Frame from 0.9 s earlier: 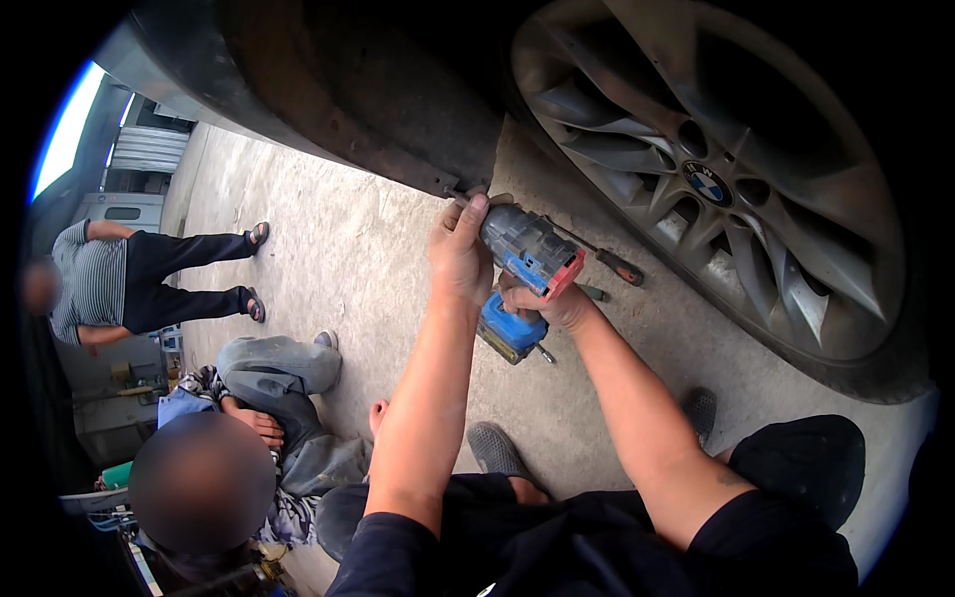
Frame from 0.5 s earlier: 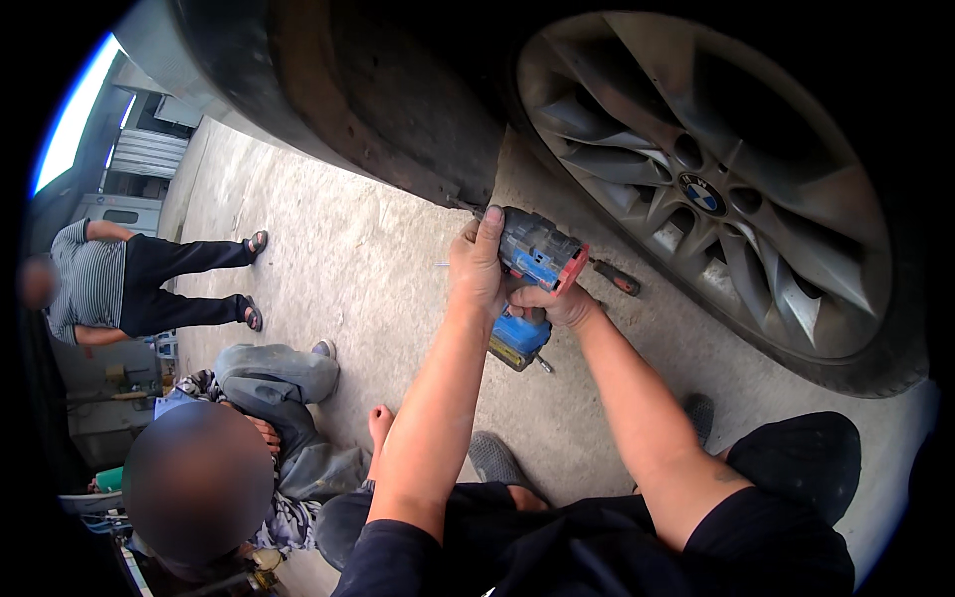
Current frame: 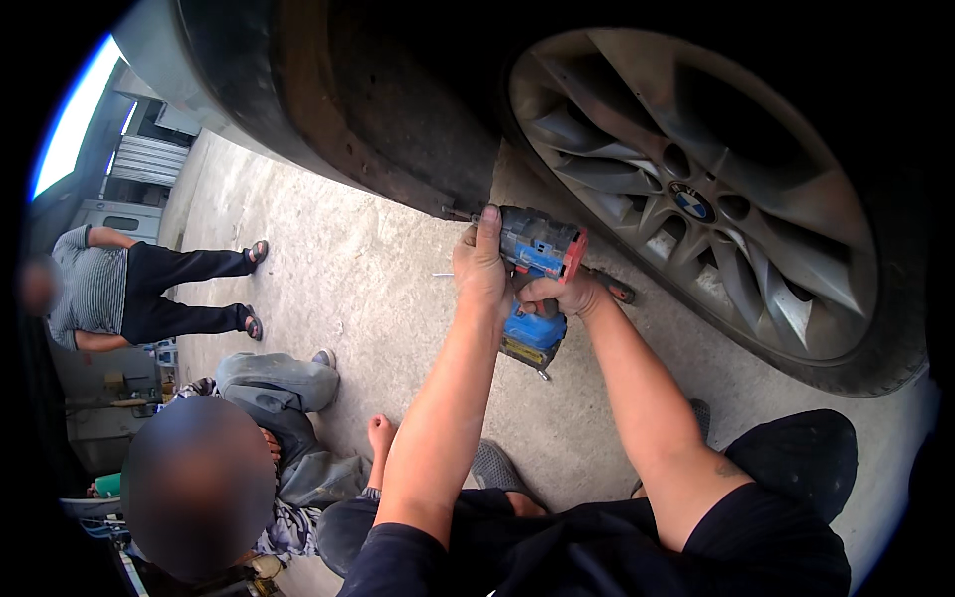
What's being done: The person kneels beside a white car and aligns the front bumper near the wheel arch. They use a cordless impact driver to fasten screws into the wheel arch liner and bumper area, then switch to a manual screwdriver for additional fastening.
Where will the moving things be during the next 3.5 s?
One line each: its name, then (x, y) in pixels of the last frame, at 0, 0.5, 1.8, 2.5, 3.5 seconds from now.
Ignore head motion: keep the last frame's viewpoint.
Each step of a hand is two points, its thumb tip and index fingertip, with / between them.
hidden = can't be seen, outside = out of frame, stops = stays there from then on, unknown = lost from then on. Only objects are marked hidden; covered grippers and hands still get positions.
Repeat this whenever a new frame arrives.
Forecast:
blue cordless impact driver: (534, 261) (537, 281) (407, 405) stops
hooked pry tool and dark-handled hand tool bunch: (609, 284) (609, 284) (566, 261) (511, 362) (451, 389)
left hand: (486, 206)/(506, 224) (478, 230)/(508, 234) (398, 379)/(388, 378) (397, 378)/(387, 383) (396, 390)/(384, 391)
right hand: (523, 296)/(518, 279) (525, 316)/(520, 286) (597, 268)/(599, 253) (552, 359)/(556, 356) (487, 276)/(493, 267)

